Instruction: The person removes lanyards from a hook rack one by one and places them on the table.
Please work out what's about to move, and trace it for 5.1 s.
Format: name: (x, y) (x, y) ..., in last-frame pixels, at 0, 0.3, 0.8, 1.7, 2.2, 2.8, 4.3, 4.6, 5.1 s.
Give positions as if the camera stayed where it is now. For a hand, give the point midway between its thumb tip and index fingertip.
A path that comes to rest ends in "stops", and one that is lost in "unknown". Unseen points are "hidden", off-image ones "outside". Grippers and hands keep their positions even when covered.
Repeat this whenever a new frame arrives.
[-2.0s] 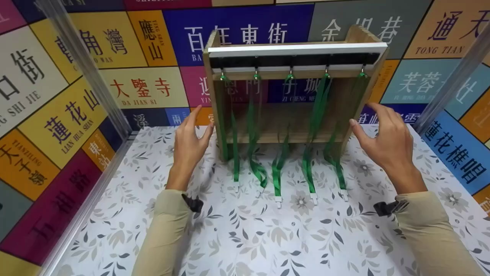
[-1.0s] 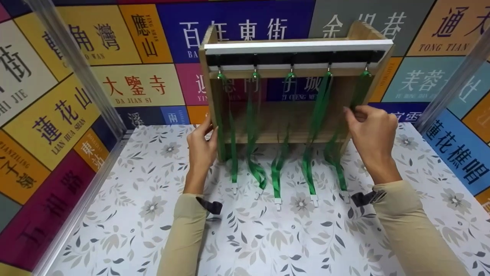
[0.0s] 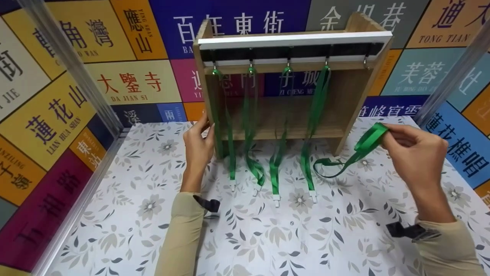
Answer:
green lanyard: (354, 156) (371, 160) (351, 162) (347, 176) (344, 179) (344, 175) stops
green lanyard: (312, 130) (312, 130) (312, 130) (312, 130) (312, 130) (312, 130) (324, 130) (318, 151) (321, 168)
right hand: (388, 124) (413, 127) (364, 135) (349, 166) (342, 175) (336, 144) (339, 101) (334, 121) (340, 130)

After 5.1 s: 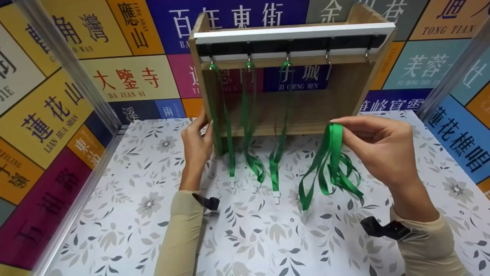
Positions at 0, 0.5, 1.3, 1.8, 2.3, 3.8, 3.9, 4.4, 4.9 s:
green lanyard: (322, 165) (317, 158) (314, 163) (315, 171) (312, 165) (302, 166) (300, 166) (299, 164) (294, 170)
right hand: (341, 126) (327, 118) (322, 142) (320, 151) (317, 150) (304, 173) (305, 172) (304, 160) (285, 115)

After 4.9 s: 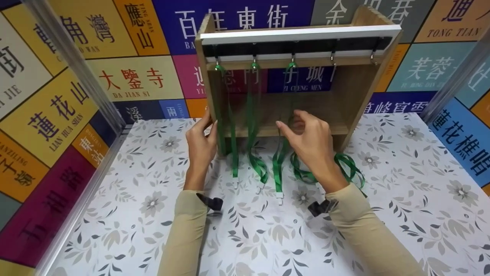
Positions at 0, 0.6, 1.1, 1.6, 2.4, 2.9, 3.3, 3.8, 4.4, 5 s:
green lanyard: (286, 136) (284, 129) (293, 104) (291, 144) (294, 182) (289, 143) (288, 115) (296, 151) (283, 155) (280, 182)
right hand: (289, 117) (289, 110) (296, 89) (294, 128) (299, 162) (296, 103) (301, 87) (309, 114) (293, 122) (286, 182)

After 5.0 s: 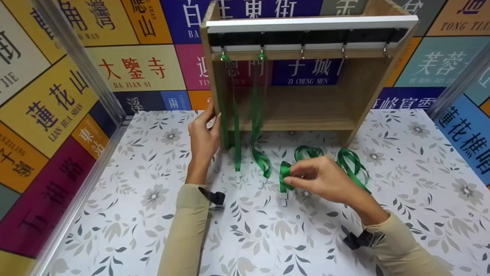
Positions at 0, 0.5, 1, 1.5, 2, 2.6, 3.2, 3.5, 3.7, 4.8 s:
green lanyard: (285, 178) (284, 182) (286, 187) (286, 191) (287, 196) stops
green lanyard: (256, 125) (256, 125) (256, 125) (256, 125) (256, 125) (256, 125) (255, 122) (266, 95) (270, 89) (266, 100)
right hand: (290, 178) (290, 183) (289, 203) (287, 193) (285, 198) (276, 124) (258, 110) (270, 90) (274, 85) (272, 89)

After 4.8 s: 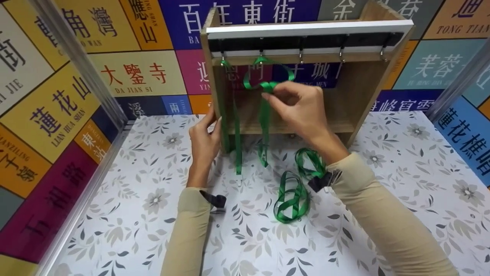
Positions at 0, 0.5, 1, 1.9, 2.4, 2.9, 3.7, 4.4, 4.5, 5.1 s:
green lanyard: (266, 103) (270, 79) (266, 121) (269, 145) (269, 130) (261, 159) (263, 158) (261, 158) (260, 157) (268, 159)
right hand: (272, 93) (288, 53) (277, 91) (278, 119) (278, 107) (272, 144) (276, 140) (274, 147) (273, 147) (256, 132)

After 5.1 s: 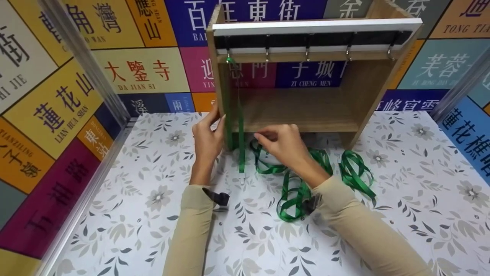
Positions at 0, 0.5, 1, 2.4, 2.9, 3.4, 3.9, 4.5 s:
green lanyard: (239, 120) (239, 120) (236, 116) (246, 164) (255, 189) (242, 185) (243, 187) (239, 188)
right hand: (260, 130) (239, 114) (233, 114) (245, 137) (265, 165) (246, 161) (250, 166) (245, 173)

